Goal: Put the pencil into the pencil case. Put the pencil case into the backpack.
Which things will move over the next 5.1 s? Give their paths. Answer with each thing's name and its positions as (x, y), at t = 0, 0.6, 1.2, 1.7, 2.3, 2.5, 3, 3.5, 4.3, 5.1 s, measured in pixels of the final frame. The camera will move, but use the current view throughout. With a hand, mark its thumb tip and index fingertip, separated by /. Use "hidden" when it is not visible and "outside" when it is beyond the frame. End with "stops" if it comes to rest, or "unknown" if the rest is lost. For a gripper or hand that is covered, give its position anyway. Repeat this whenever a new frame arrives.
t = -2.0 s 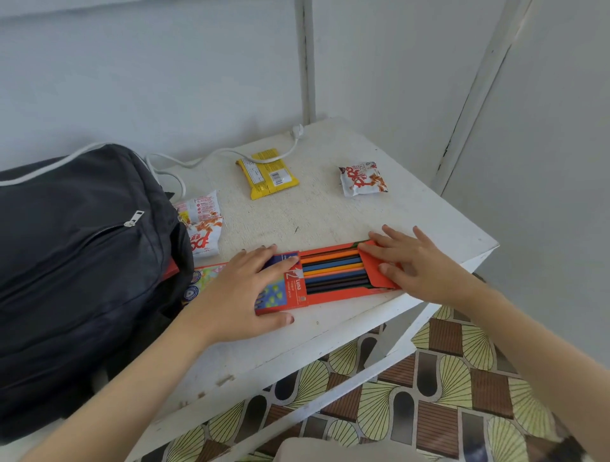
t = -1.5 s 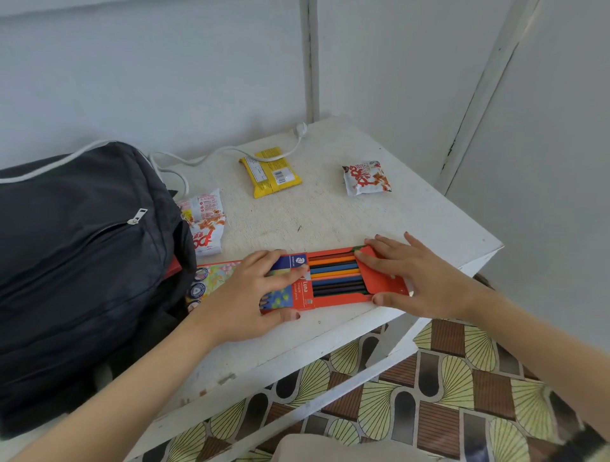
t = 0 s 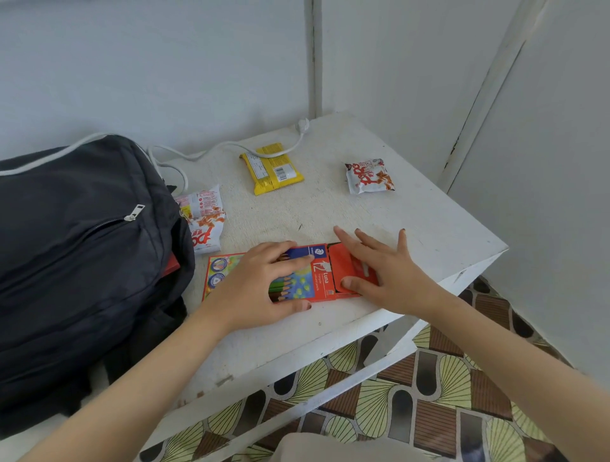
red colored-pencil box: (276, 276) (279, 277) (278, 279) (281, 286) (295, 260) (273, 235) (185, 242) (153, 240) (48, 279) (2, 229)
black backpack: (78, 271) (78, 271) (78, 271) (78, 271) (78, 271) (78, 271) outside outside outside outside
left hand: (311, 300)/(314, 253) (310, 299)/(311, 254) (299, 304)/(302, 254) (300, 311)/(303, 259) (251, 275)/(248, 233) (176, 306)/(170, 270) outside/(35, 263) (30, 266)/(20, 199) outside/(11, 231) outside
right hand: (341, 277)/(337, 225) (332, 277)/(327, 222) (325, 304)/(322, 223) (321, 317)/(297, 237) (335, 294)/(327, 254) (323, 275)/(311, 253) (237, 275)/(233, 243) (200, 287)/(209, 251) (96, 343)/(112, 289) outside/(68, 216)

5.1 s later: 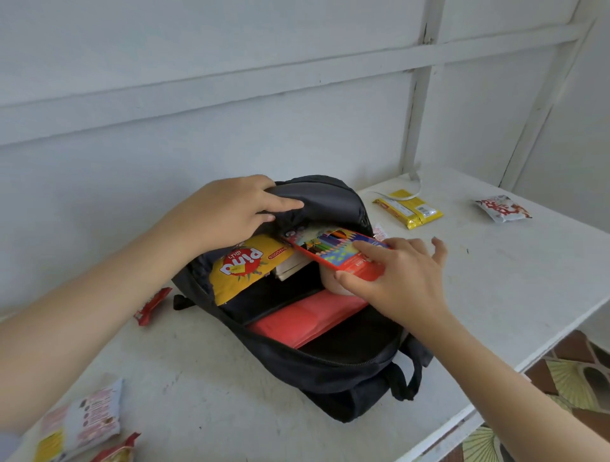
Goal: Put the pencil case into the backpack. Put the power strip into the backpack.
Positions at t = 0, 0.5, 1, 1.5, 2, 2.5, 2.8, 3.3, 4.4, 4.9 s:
red colored-pencil box: (335, 250) (335, 255) (334, 253) (327, 243) (312, 242) (303, 240) (296, 235) (303, 242) hidden hidden
white power strip with cord: (129, 252) hidden hidden hidden hidden hidden hidden hidden hidden (35, 340)
left hand: (274, 207)/(308, 195) (269, 224)/(309, 202) (273, 234)/(299, 216) (267, 212)/(291, 203) (264, 205)/(288, 198) (264, 212)/(294, 201) (260, 200)/(293, 194) (275, 238)/(298, 235) (289, 341)/(295, 317) (5, 386)/outside
right hand: (339, 270)/(353, 241) (333, 280)/(368, 242) (333, 270)/(345, 255) (326, 262)/(363, 228) (308, 272)/(332, 252) (304, 270)/(320, 250) (293, 253)/(305, 227) (349, 233)/(341, 248) (354, 257)/(343, 266) (120, 292)/(114, 272)

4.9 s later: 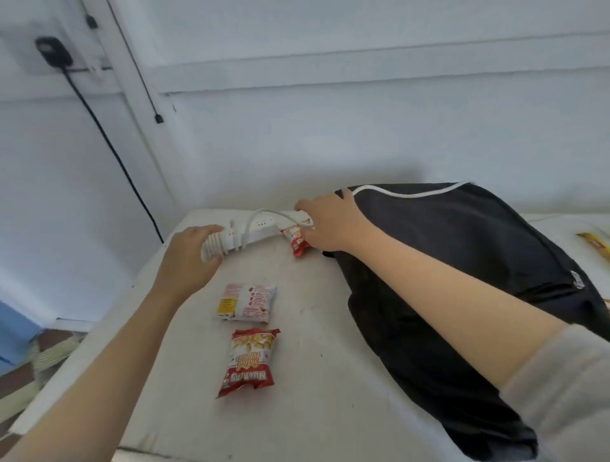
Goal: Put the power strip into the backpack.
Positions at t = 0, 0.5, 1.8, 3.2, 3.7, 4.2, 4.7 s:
white power strip with cord: (255, 231) (245, 230) (297, 173) (365, 176) (329, 173) (307, 166) (367, 179)
left hand: (218, 254)/(220, 229) (225, 264)/(206, 224) (298, 215)/(247, 156) (366, 225)/(329, 174) (334, 212)/(299, 163) (314, 198)/(281, 159) (372, 212)/(336, 143)
right hand: (300, 222)/(298, 205) (296, 222)/(300, 226) (308, 182)/(310, 191) (354, 206)/(341, 205) (376, 213)/(385, 238) (408, 212)/(433, 229) (406, 210)/(429, 227)

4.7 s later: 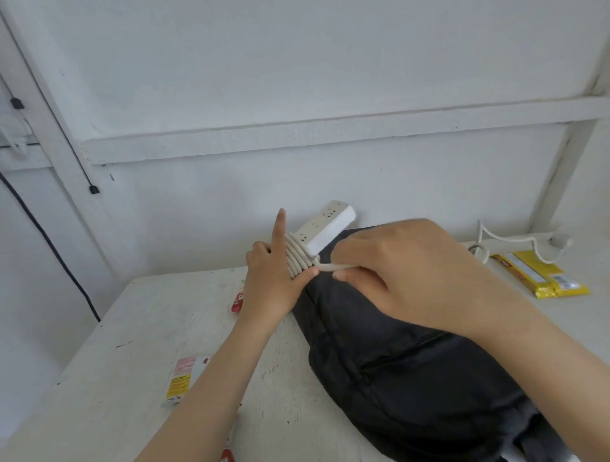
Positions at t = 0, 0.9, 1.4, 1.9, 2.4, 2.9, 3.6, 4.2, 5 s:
white power strip with cord: (311, 238) (303, 222) (320, 239) (276, 189) (342, 209) (384, 236) (349, 212) (361, 232) (318, 223)
left hand: (322, 264)/(280, 205) (314, 260)/(276, 222) (337, 268)/(305, 233) (288, 219)/(258, 192) (354, 233)/(321, 206) (393, 264)/(349, 189) (359, 256)/(311, 203) (373, 269)/(340, 221) (327, 247)/(298, 211)
right hand: (345, 268)/(368, 280) (343, 232)/(327, 249) (338, 271)/(359, 295) (409, 258)/(438, 276) (403, 262)/(441, 280) (393, 207)/(389, 218) (380, 213)/(360, 206) (355, 236)/(347, 229) (399, 273)/(404, 289)

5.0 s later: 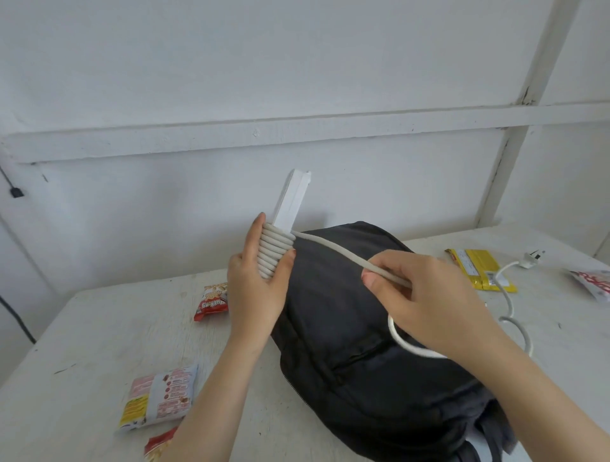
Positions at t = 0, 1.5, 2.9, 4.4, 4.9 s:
white power strip with cord: (283, 225) (342, 253) (343, 214) (348, 230) (292, 221)
left hand: (293, 249)/(262, 213) (357, 286)/(300, 233) (344, 244)/(321, 190) (364, 267)/(336, 208) (306, 249)/(276, 205)
right hand: (366, 272)/(372, 288) (350, 244)/(333, 254) (359, 234)/(397, 251) (348, 225)/(337, 216) (364, 242)/(385, 265)

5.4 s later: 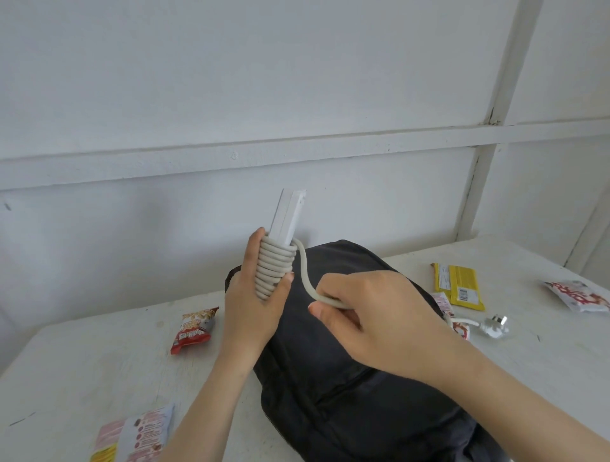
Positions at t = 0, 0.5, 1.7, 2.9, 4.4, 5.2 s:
white power strip with cord: (279, 244) (305, 262) (306, 271) (289, 253) (332, 268) (325, 275)
left hand: (289, 270)/(259, 228) (309, 287)/(263, 228) (322, 313)/(279, 247) (298, 276)/(269, 231) (343, 304)/(283, 234) (338, 299)/(311, 234)
right hand: (310, 307)/(349, 320) (327, 233)/(336, 245) (301, 263)/(297, 254) (377, 255)/(389, 275) (351, 237)/(332, 259) (346, 254)/(352, 290)

